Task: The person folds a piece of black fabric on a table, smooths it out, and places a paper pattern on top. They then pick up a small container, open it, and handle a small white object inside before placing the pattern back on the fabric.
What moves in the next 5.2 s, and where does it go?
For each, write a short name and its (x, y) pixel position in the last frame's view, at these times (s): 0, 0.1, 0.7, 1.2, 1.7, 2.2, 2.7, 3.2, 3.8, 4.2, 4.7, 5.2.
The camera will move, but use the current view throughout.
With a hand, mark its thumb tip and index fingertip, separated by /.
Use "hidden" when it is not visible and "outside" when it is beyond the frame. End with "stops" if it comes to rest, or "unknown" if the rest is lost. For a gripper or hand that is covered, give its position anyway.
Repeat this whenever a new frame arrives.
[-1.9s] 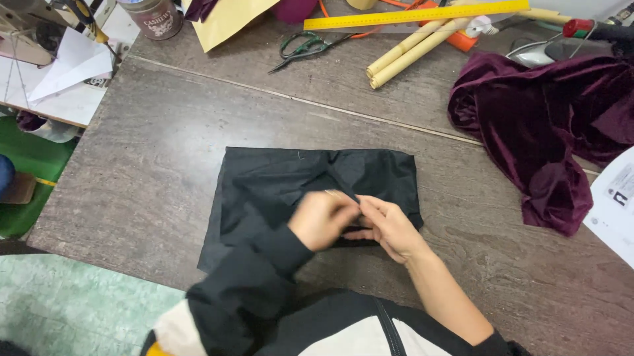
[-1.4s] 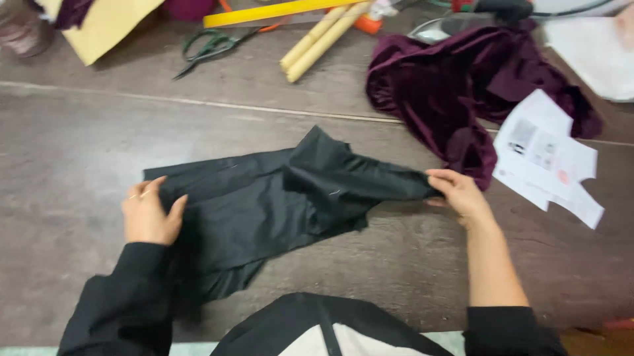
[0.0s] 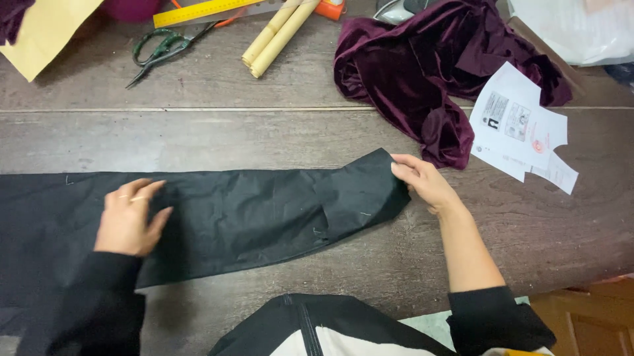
black fabric: (213, 222) (211, 221) (160, 155) (136, 184) (144, 187) (146, 188) (146, 184) (145, 186) (174, 145) (225, 148) (153, 151) (136, 162)
left hand: (164, 211)/(158, 181) (184, 202)/(174, 168) (33, 164)/(24, 155) (221, 196)/(218, 183) (295, 205)/(295, 198) (275, 260)/(273, 251) (237, 203)/(237, 197) (273, 179)/(270, 185) (142, 56)/(139, 63) (235, 100)/(242, 69) (146, 174)/(119, 145) (86, 179)/(69, 178)
right hand: (392, 166)/(386, 158) (384, 163)/(381, 155) (359, 196)/(353, 187) (352, 206)/(343, 201) (361, 213)/(348, 212) (367, 215)/(350, 216) (351, 206)/(340, 200) (317, 211)/(308, 212) (318, 215)/(309, 217) (317, 204)/(308, 205) (297, 166)/(283, 160) (294, 177)/(283, 173)

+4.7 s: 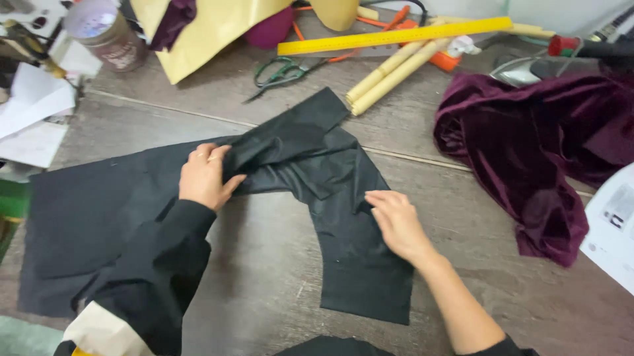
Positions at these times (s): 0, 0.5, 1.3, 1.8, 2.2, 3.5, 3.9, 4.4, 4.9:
black fabric: (253, 163) (237, 169) (239, 163) (236, 164) (281, 193) (292, 173) (279, 166) (271, 167) (284, 168)
left hand: (239, 180)/(226, 150) (194, 173)/(182, 168) (217, 177)/(192, 164) (179, 102)/(175, 103) (279, 178)/(285, 152) (269, 177)/(260, 151) (352, 252)/(350, 242) (370, 265)/(363, 260) (363, 259)/(357, 247)
right hand: (377, 209)/(364, 200) (371, 219)/(360, 212) (293, 200)/(285, 200) (258, 228)/(250, 224) (375, 151)/(372, 148) (413, 256)/(413, 245) (417, 256)/(417, 243) (400, 263)/(393, 239) (433, 253)/(431, 239)

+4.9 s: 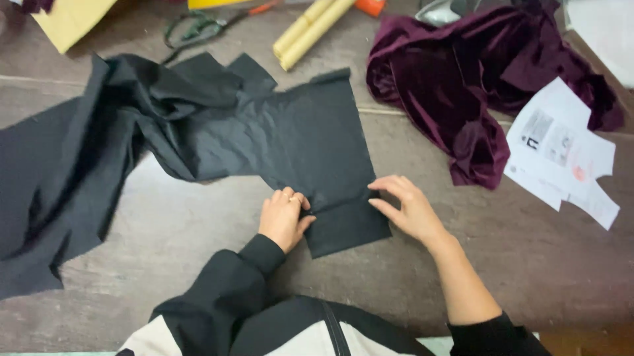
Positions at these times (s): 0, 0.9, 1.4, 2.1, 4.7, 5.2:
black fabric: (208, 138) (217, 141) (215, 137) (205, 123) (364, 109) (364, 109)
left hand: (311, 221)/(303, 210) (325, 227)/(317, 225) (325, 241)/(320, 237) (290, 149)/(286, 145) unknown
right hand: (372, 202)/(369, 188) (372, 209)/(369, 194) (377, 247)/(378, 241) (354, 149)/(358, 140) (527, 175)/(522, 152) (527, 175)/(521, 151)

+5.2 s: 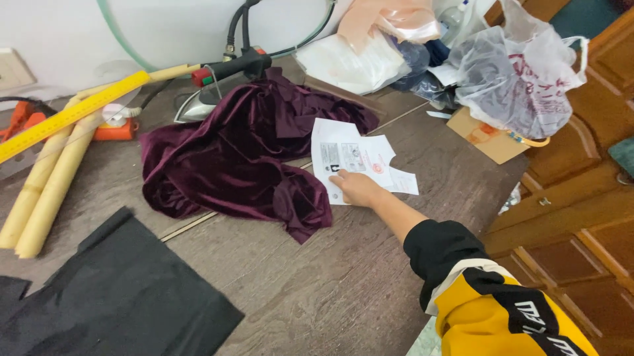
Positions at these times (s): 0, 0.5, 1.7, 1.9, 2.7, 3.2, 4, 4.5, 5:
black fabric: (114, 297) (114, 297) (114, 297) (114, 297) outside outside outside stops
white paper pattern with blue curved lines and red stamp: (349, 158) (351, 159) outside outside (283, 226) (281, 229) (277, 235) (278, 234) (274, 238)
right hand: (346, 193)/(331, 177) (348, 184)/(340, 176) (297, 292)/(280, 289) (316, 283)/(298, 280) (318, 234)/(313, 224) (316, 234)/(312, 227) (316, 237)/(312, 234) stops

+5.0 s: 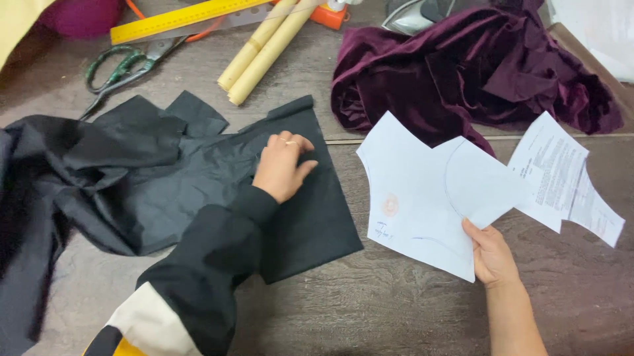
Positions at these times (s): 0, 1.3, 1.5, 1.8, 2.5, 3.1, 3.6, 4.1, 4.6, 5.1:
black fabric: (163, 183) (136, 189) (142, 187) (138, 185) (136, 187) (125, 190) (139, 201) stops
white paper pattern with blue curved lines and red stamp: (436, 195) (410, 189) (409, 187) (407, 191) (408, 190) (415, 183) (374, 197) (364, 179) (362, 186) (366, 188)
left hand: (309, 163)/(306, 152) (239, 160)/(235, 164) (251, 161)/(249, 154) (259, 161)/(257, 157) (264, 162)/(253, 156) (223, 162)/(224, 164) (203, 206)/(192, 190) (253, 238)/(254, 229) stops
right hand: (463, 217)/(457, 211) (446, 202)/(438, 191) (444, 201)/(436, 190) (444, 204)/(437, 192) (443, 204)/(436, 193) (446, 201)/(438, 190) (413, 193)/(413, 187) (404, 177)/(404, 170) stops

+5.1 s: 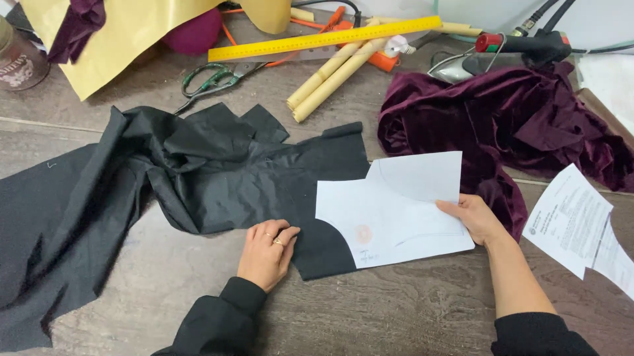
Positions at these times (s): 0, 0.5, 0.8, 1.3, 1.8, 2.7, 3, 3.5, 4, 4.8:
black fabric: (218, 183) (218, 183) (218, 183) (218, 183) (218, 183) (218, 183) (220, 188) (233, 188) (235, 187) (230, 184)
white paper pattern with blue curved lines and red stamp: (398, 210) (405, 200) (409, 206) (406, 205) (449, 179) (502, 215) stops
left hand: (293, 240)/(296, 232) (292, 240)/(295, 232) (292, 239)/(294, 232) (291, 238)/(293, 232) (291, 239)/(294, 232) (274, 245)/(276, 245) (288, 251)/(295, 254) (296, 257)/(303, 263) (304, 258)/(307, 268) (307, 264)/(301, 276)
right hand: (434, 206)/(434, 203) (444, 202)/(444, 200) (444, 204)/(444, 200) (445, 204)/(446, 199) (489, 197)/(488, 193) (421, 248)/(413, 245) (413, 251)/(405, 250) (409, 249)/(398, 249) (392, 245)/(392, 246) (387, 249)/(390, 247)

